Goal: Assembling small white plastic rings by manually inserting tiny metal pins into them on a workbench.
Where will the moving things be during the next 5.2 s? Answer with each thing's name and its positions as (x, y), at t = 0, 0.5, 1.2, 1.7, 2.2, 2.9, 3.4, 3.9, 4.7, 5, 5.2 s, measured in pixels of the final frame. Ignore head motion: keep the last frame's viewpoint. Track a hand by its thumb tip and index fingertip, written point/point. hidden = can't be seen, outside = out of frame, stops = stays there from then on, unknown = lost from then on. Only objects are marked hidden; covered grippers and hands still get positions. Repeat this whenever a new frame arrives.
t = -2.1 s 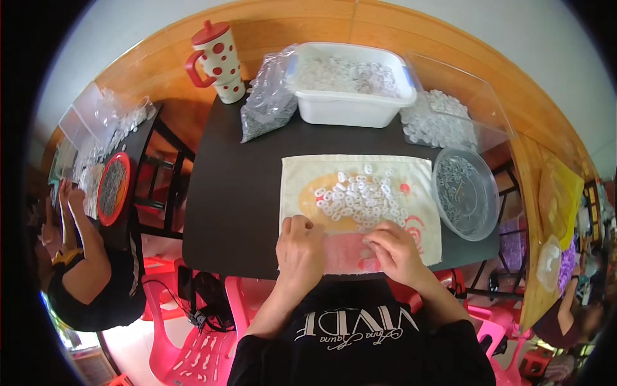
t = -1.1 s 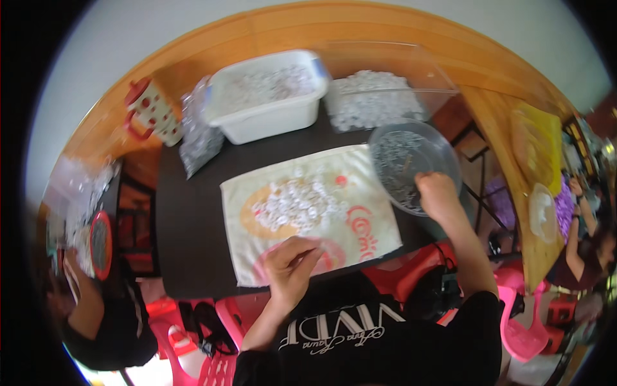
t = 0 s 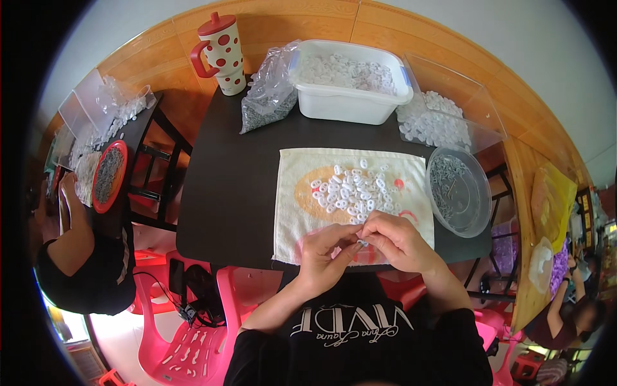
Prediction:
small white plastic ring: (362, 244) (362, 245) (361, 244) (344, 237) (342, 234) (355, 246) (357, 251) (351, 242) (341, 235) (343, 235) (347, 236)
left hand: (356, 246)/(361, 227) (357, 248)/(359, 229) (355, 248)/(357, 228) (341, 242)/(342, 226) (334, 237)/(338, 229) (347, 248)/(351, 231) (350, 254)/(344, 217) (346, 245)/(345, 221) (335, 239)/(339, 229) (339, 239)/(343, 230) (340, 240)/(343, 224)
right hand: (368, 239)/(366, 236) (364, 242)/(368, 240) (366, 238)/(358, 226) (377, 227)/(374, 218) (364, 250)/(352, 245) (364, 242)/(356, 227) (359, 246)/(348, 236) (392, 222)/(390, 216) (359, 232)/(344, 221) (358, 228)/(349, 222) (360, 225)/(355, 224)

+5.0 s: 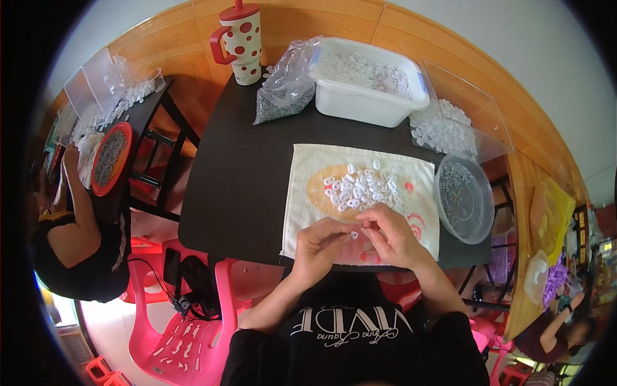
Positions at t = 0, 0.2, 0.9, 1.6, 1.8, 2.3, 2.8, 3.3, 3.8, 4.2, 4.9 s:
small white plastic ring: (354, 234) (358, 235) (367, 237) (366, 239) (366, 238) (365, 236) (363, 234) (360, 237) (367, 243) stops
left hand: (349, 238)/(354, 229) (349, 239)/(354, 223) (359, 239)/(360, 218) (359, 240)/(359, 221) (358, 241)/(358, 223) (349, 242)/(350, 223) (354, 237)/(357, 218) (352, 241)/(355, 222) (362, 246)/(366, 219) (363, 249)/(369, 224) (359, 251)/(368, 230)
right hand: (369, 228)/(361, 222) (371, 225)/(367, 223) (369, 230)/(369, 231) (370, 233)/(369, 230) (374, 230)/(371, 220) (366, 235)/(364, 228) (407, 245)/(407, 241) (372, 246)/(375, 242) (377, 233)/(378, 228) (375, 236)/(379, 232) (372, 249)/(373, 238)

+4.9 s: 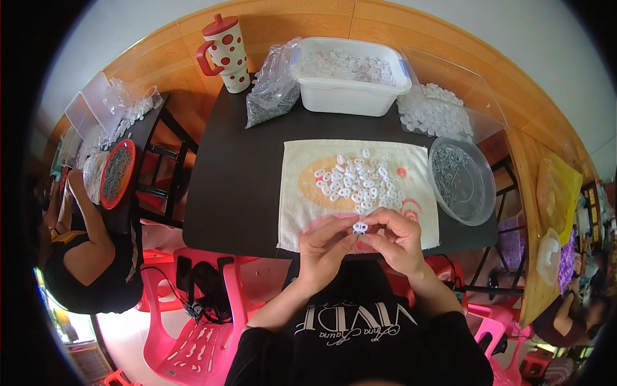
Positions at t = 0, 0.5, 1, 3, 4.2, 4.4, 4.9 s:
left hand: (353, 238)/(358, 217) (356, 241)/(361, 224) (359, 245)/(362, 230) (343, 253)/(353, 243) (352, 243)/(360, 231) stops
right hand: (366, 236)/(364, 224) (369, 238)/(370, 228) (366, 245)/(371, 237) (365, 252)/(367, 249) (381, 195)/(371, 181) (387, 222)/(373, 206) (411, 200)/(407, 194)

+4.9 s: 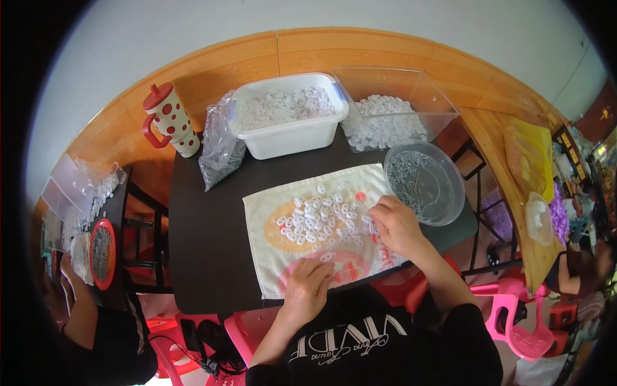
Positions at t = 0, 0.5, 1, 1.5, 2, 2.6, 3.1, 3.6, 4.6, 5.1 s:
left hand: (329, 276)/(333, 264) (332, 269)/(332, 256) (330, 258)/(332, 245) (319, 262)/(324, 254) (311, 264)/(311, 257) (313, 263)/(314, 255) (311, 256)/(313, 243) (335, 187)/(336, 184) (335, 260)/(331, 236) (334, 264)/(332, 244)
right hand: (378, 220)/(372, 215) (348, 244)/(349, 239) (433, 202)/(431, 196) (435, 204)/(430, 201) (432, 201)/(431, 198) (434, 191)/(431, 188) (426, 199)/(425, 197) (428, 189)/(427, 187) (346, 246)/(341, 236) (341, 253)/(333, 251)

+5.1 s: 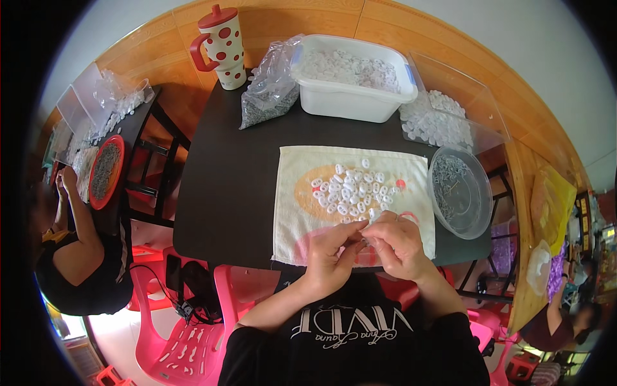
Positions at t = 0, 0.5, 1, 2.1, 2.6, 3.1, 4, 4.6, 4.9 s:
small white plastic ring: (365, 242) (354, 235) (334, 232) (346, 240) (347, 240) (362, 245) (365, 246) (363, 246) hidden
small white plastic cap: hidden hidden hidden hidden hidden (375, 232) (365, 239) (363, 243) hidden
left hand: (358, 243)/(365, 222) (347, 241)/(350, 220) (327, 238)/(329, 220) (342, 242)/(346, 226) (343, 243)/(348, 228) (357, 248)/(362, 226) (362, 249)/(363, 225) (358, 252)/(364, 230) (351, 247)/(362, 231)
right hand: (371, 235)/(366, 231) (401, 218)/(400, 210) (365, 242)/(356, 234) (380, 244)/(378, 238) (371, 242)/(377, 240) (378, 227)/(375, 225) (372, 243)/(363, 234) (371, 249)/(366, 240) (371, 248)/(358, 240)

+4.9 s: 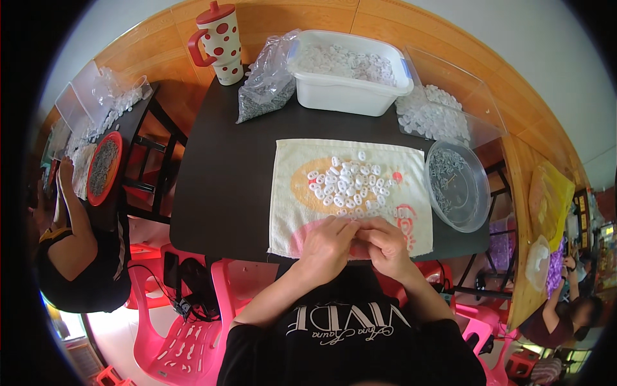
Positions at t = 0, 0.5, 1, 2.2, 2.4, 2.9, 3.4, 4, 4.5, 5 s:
small white plastic ring: hidden hidden hidden hidden hidden (352, 226) (360, 234) (361, 231) (365, 234) hidden
left hand: (349, 239)/(359, 223) (340, 244)/(360, 222) (338, 240)/(367, 214) (338, 247)/(345, 242) (341, 243)/(344, 238) (346, 232)/(349, 220) (354, 234)/(355, 231) (358, 232)/(362, 229) (357, 236)/(360, 224) (356, 227)/(358, 221)
right hand: (369, 240)/(356, 232) (360, 254)/(353, 246) (357, 259)/(358, 255) (374, 219)/(367, 212) (373, 214)/(369, 208) (362, 232)/(360, 224) (471, 208)/(469, 203) (466, 204)/(465, 202) (452, 194)/(452, 188) (455, 190)/(452, 184)

